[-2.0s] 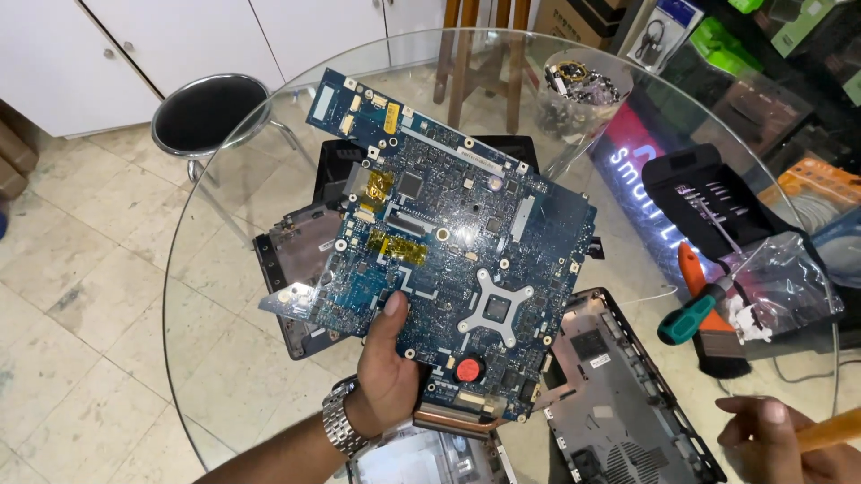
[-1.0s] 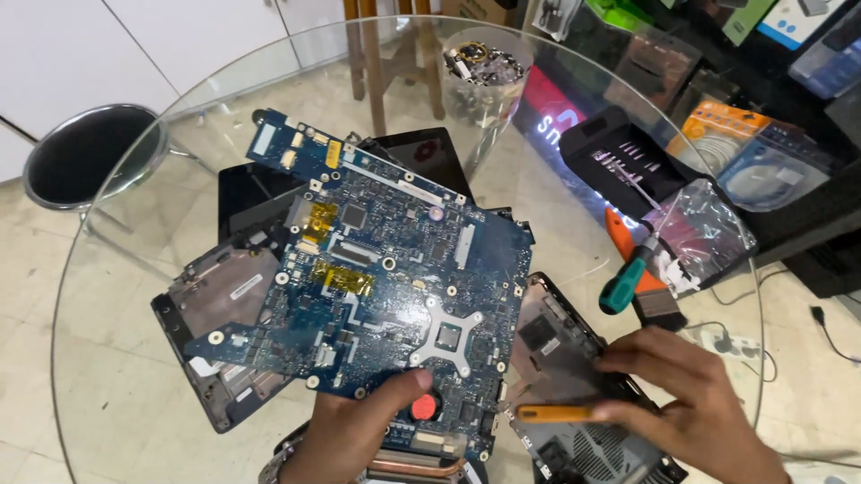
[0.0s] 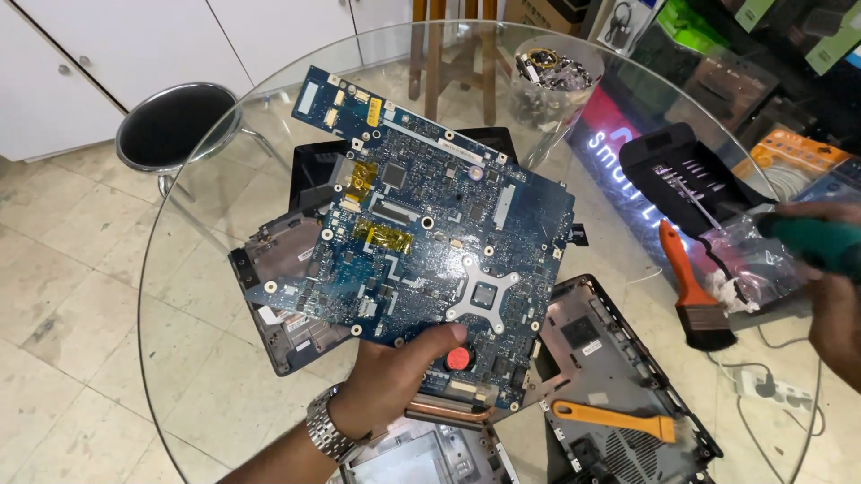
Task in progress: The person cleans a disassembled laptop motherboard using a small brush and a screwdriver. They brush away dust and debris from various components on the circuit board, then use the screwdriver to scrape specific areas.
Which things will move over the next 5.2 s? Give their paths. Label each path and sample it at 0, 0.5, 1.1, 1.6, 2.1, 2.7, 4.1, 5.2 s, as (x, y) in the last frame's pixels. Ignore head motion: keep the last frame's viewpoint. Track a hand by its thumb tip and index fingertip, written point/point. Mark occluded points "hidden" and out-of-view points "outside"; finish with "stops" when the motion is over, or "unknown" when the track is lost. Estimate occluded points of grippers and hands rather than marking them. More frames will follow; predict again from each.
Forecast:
blue laptop motherboard: (428, 246) (406, 244) (416, 256) (417, 261) (414, 260) (412, 258) (415, 259) (400, 250)
green-handled screwdriver: (794, 234) (672, 269) (630, 318) (635, 336) (622, 350) (603, 327) (628, 267) (610, 248)
left hand: (434, 363)/(461, 329) (427, 355)/(453, 324) (431, 377)/(460, 335) (447, 378)/(464, 336) (450, 364)/(467, 338) (438, 371)/(459, 333) (419, 376)/(456, 336) (420, 356)/(442, 326)
right hand: (808, 248)/(791, 217) (744, 269)/(693, 233) (679, 267)/(651, 261) (711, 292)/(645, 306) (689, 309)/(670, 326) (668, 375)/(635, 296) (636, 267)/(631, 245) (650, 277)/(679, 197)

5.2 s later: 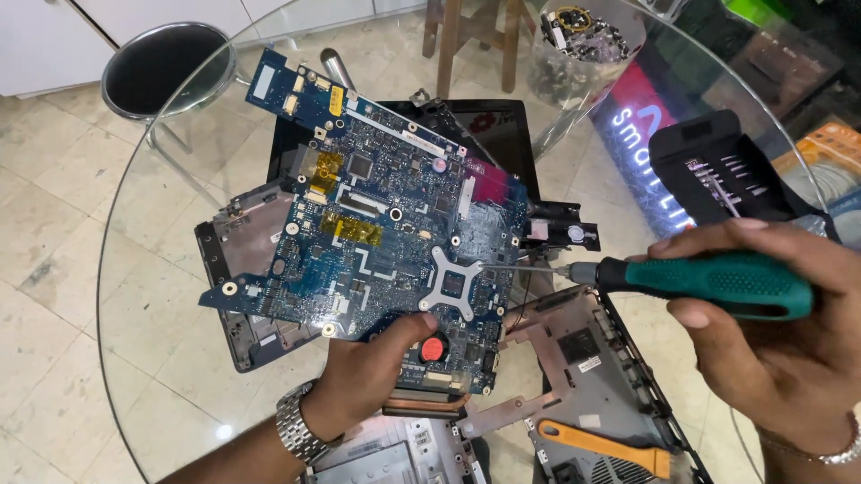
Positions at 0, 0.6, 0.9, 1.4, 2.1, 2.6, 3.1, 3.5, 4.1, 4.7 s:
blue laptop motherboard: (390, 234) (409, 247) (408, 248) (416, 252) (440, 264) (442, 266) (443, 270) (443, 273) (442, 268) (435, 273)
green-handled screwdriver: (632, 276) (653, 272) (650, 268) (686, 274) (657, 303) (645, 339) (649, 332) (646, 337) (638, 351) (666, 361)
left hand: (404, 351)/(430, 322) (409, 370)/(442, 336) (416, 367)/(445, 339) (415, 377)/(451, 342) (431, 391)/(464, 359) (456, 409)/(476, 386) (451, 404)/(472, 375) (456, 369)/(428, 400) (457, 409)/(469, 395) (458, 368)/(445, 388)
right hand: (679, 319)/(737, 228) (674, 281)/(750, 206) (677, 292)/(753, 198) (708, 280)/(685, 263) (676, 317)/(668, 284) (722, 349)/(662, 306) (734, 361)/(710, 313) (719, 355)/(695, 314) (701, 388)/(701, 333) (696, 337)/(676, 334)

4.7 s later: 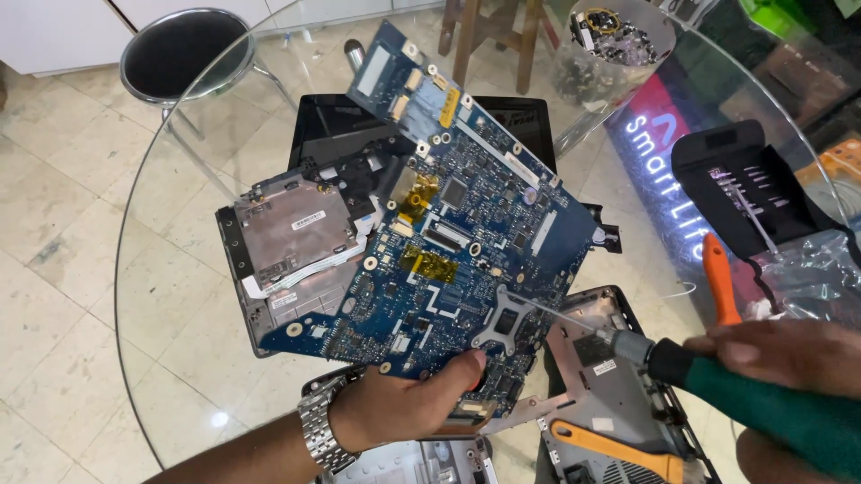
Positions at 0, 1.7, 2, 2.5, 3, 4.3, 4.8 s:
blue laptop motherboard: (460, 268) (444, 259) (443, 266) (400, 251) (378, 272) (398, 263) (395, 225)
green-handled screwdriver: (679, 367) (650, 399) (648, 392) (604, 382) (581, 363) (583, 344) (698, 236)
left hand: (481, 362)/(465, 381) (465, 352)/(464, 340) (458, 369)/(468, 342) (435, 325)/(441, 305) (434, 314)/(415, 259) (438, 308)/(423, 287) (441, 308)/(414, 347)
right hand: (712, 344)/(689, 341) (663, 359)/(635, 376) (712, 374)/(653, 359) (664, 444)/(634, 400) (572, 405)/(583, 337) (573, 375)/(572, 329) (701, 266)/(670, 223)

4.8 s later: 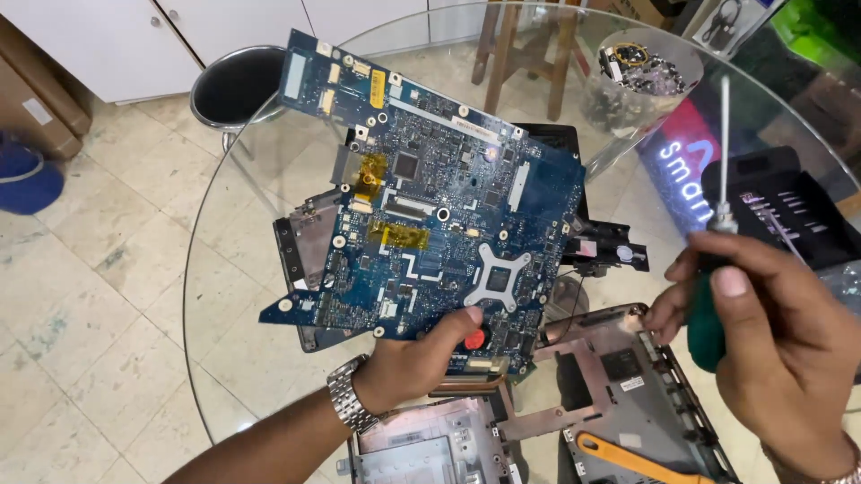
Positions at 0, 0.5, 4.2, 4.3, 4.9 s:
blue laptop motherboard: (433, 239) (468, 252) (509, 291) (511, 293) (505, 315)
green-handled screwdriver: (717, 251) (722, 221) outside outside (757, 269)
left hand: (473, 318)/(446, 353) (456, 365)/(491, 345) (505, 378)/(481, 408) (499, 378)/(499, 386) (482, 344)/(459, 342)
right hand: (719, 279)/(690, 240) (709, 329)/(730, 176) outside outside (707, 308)/(712, 259)

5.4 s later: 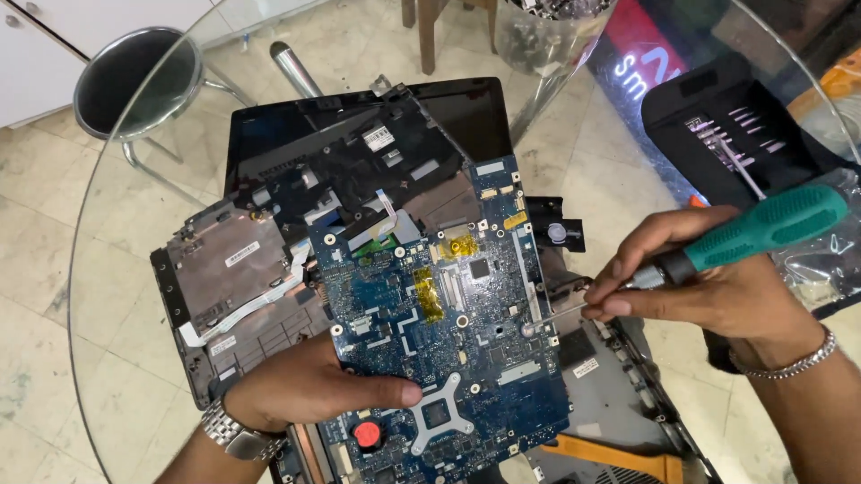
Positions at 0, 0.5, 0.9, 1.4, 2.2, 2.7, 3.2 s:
green-handled screwdriver: (683, 263) (677, 271) (677, 271) (677, 273) (681, 281) stops
left hand: (410, 387)/(343, 382) (410, 388)/(331, 380) (410, 387)/(333, 380) (411, 382)/(383, 378) (413, 384)/(369, 380) (412, 384)/(403, 372) (413, 387)/(359, 383)
right hand: (611, 314)/(615, 278) (679, 216)/(607, 289) (621, 277)/(605, 293) (660, 241)/(606, 290) (611, 315)/(607, 298) (616, 305)/(604, 295) (607, 319)/(606, 300)

